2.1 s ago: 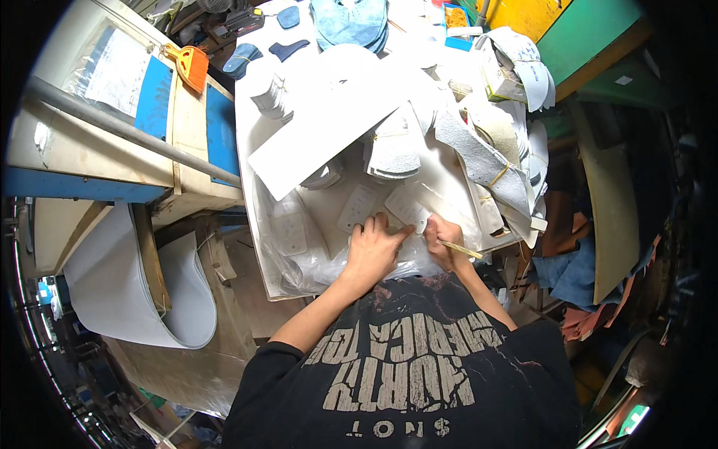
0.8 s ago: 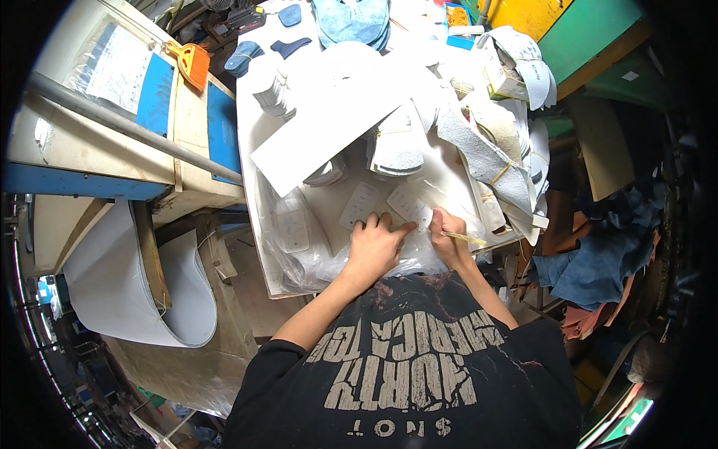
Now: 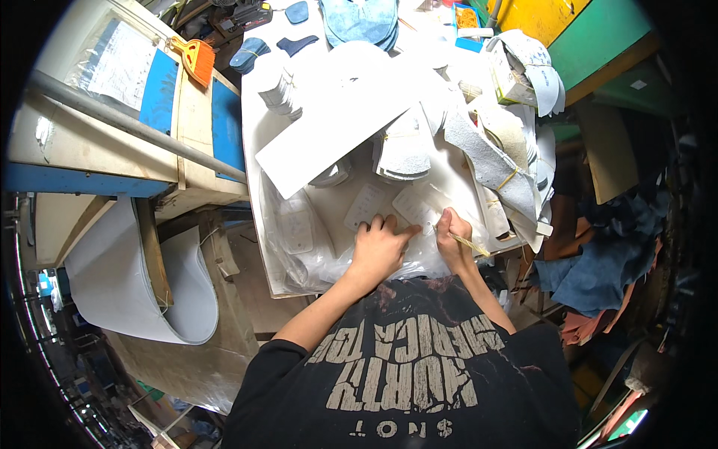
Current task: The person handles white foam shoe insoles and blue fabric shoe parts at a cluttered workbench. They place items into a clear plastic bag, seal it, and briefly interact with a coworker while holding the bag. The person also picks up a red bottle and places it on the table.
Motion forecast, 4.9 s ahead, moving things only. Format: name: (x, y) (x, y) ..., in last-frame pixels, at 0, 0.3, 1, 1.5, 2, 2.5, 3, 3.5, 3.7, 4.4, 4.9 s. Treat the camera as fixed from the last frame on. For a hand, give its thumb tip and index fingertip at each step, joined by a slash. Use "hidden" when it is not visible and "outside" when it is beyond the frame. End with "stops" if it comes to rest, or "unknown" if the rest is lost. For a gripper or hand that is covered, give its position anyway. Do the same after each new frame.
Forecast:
yellow pen: (468, 244) (469, 237) (510, 204) (438, 136) (425, 119) (422, 121) (416, 129) (408, 142) (411, 146) (445, 211) (423, 236)
small white card: hidden hidden (294, 218) (279, 207) (296, 201) (295, 200) (294, 200) (293, 200) (293, 202) (288, 195) (285, 191)
left hand: (399, 248)/(418, 227) (402, 246)/(420, 228) (303, 204)/(302, 192) (282, 202)/(276, 191) (303, 201)/(285, 185) (303, 200)/(285, 184) (300, 201)/(284, 185) (300, 200)/(284, 183) (299, 199)/(283, 183) (300, 199)/(285, 184) (291, 185)/(282, 173)
right hand: (444, 211)/(443, 225) (448, 208)/(445, 223) (496, 163)/(470, 187) (379, 96)/(384, 120) (366, 92)/(368, 118) (364, 96)/(368, 118) (360, 99)/(367, 119) (355, 109)/(367, 123) (357, 109)/(366, 123) (394, 156)/(406, 167) (423, 227)/(425, 197)

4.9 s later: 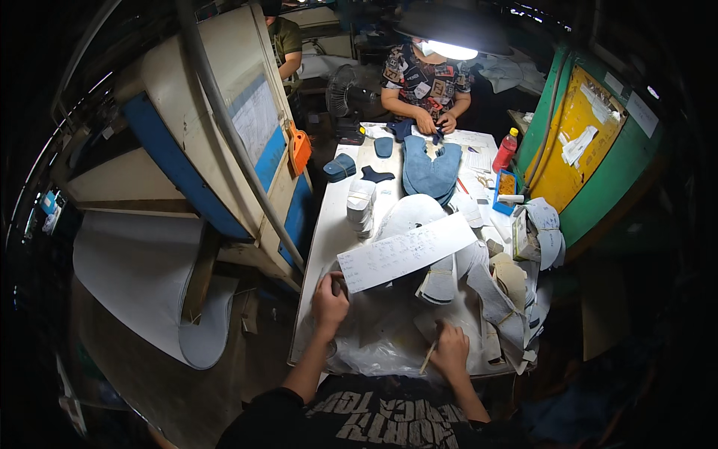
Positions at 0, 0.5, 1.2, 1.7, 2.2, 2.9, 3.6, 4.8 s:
yellow pen: (429, 355) (446, 342) (491, 301) (485, 317) (467, 321) (460, 326) (456, 326) (429, 339)
small white card: (335, 286) (336, 286) (347, 316) (392, 335) (389, 341) (391, 347) (380, 330) (369, 338)
yellow pen cap: hidden hidden hidden hidden hidden hidden (399, 326) (385, 318)
left hand: (342, 283)/(338, 272) (351, 277)/(346, 267) (358, 310)/(362, 299) (382, 337)/(388, 330) (386, 345)/(392, 336) (391, 352)/(399, 342) (396, 329)/(395, 321) (372, 310)/(377, 307)
right hand: (431, 348)/(439, 325) (447, 326)/(455, 311) (485, 312)/(471, 311) (485, 314)/(473, 314) (468, 317)/(454, 318) (459, 322)/(447, 324) (455, 323)/(443, 324) (430, 342)/(424, 331)

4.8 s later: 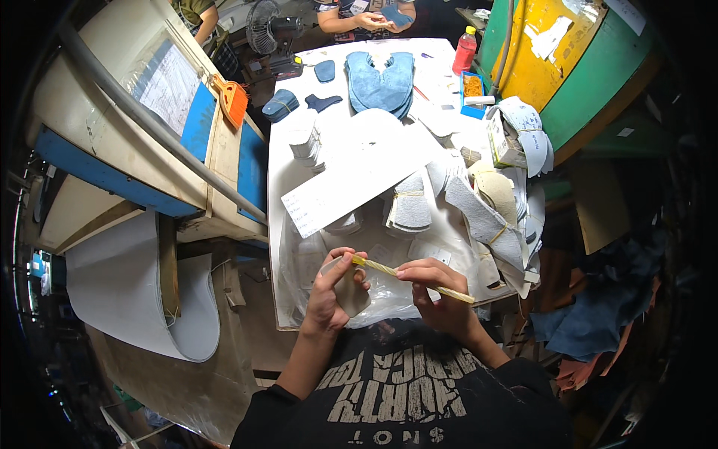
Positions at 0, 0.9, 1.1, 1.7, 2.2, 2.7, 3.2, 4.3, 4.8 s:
yellow pen: (412, 278) (318, 291) (320, 298) (322, 294) (323, 294) hidden hidden hidden hidden
long white card with handwriting: (362, 180) (362, 180) (362, 180) (362, 180) (362, 180) (362, 180) (362, 180) (444, 121) outside
white tag with punched hole: (430, 253) (427, 255) (429, 253) (454, 133) (449, 135) stops
clear plastic bag: (390, 301) (390, 301) (390, 301) (390, 301) (390, 301) (390, 301) (399, 301) (461, 251) (458, 254)
small white card: (346, 287) (306, 278) (311, 290) (312, 288) (313, 288) (369, 271) hidden hidden hidden
yellow pen cap: (358, 260) (306, 249) (311, 261) hidden hidden hidden hidden hidden hidden
left hand: (341, 255)/(346, 250) (298, 246)/(305, 237) (305, 259)/(313, 251) (307, 261)/(312, 249) (306, 263)/(312, 250) (373, 275)/(362, 275) (384, 281)/(372, 256) (408, 301)/(414, 281) (409, 296)/(415, 277)
right hand: (413, 283)/(401, 273) (430, 272)/(438, 241) (432, 271)/(437, 245) (458, 148)/(463, 133) (453, 148)/(456, 130) (443, 238)/(441, 238) (419, 306)/(417, 285) (504, 86)/(491, 77) outside

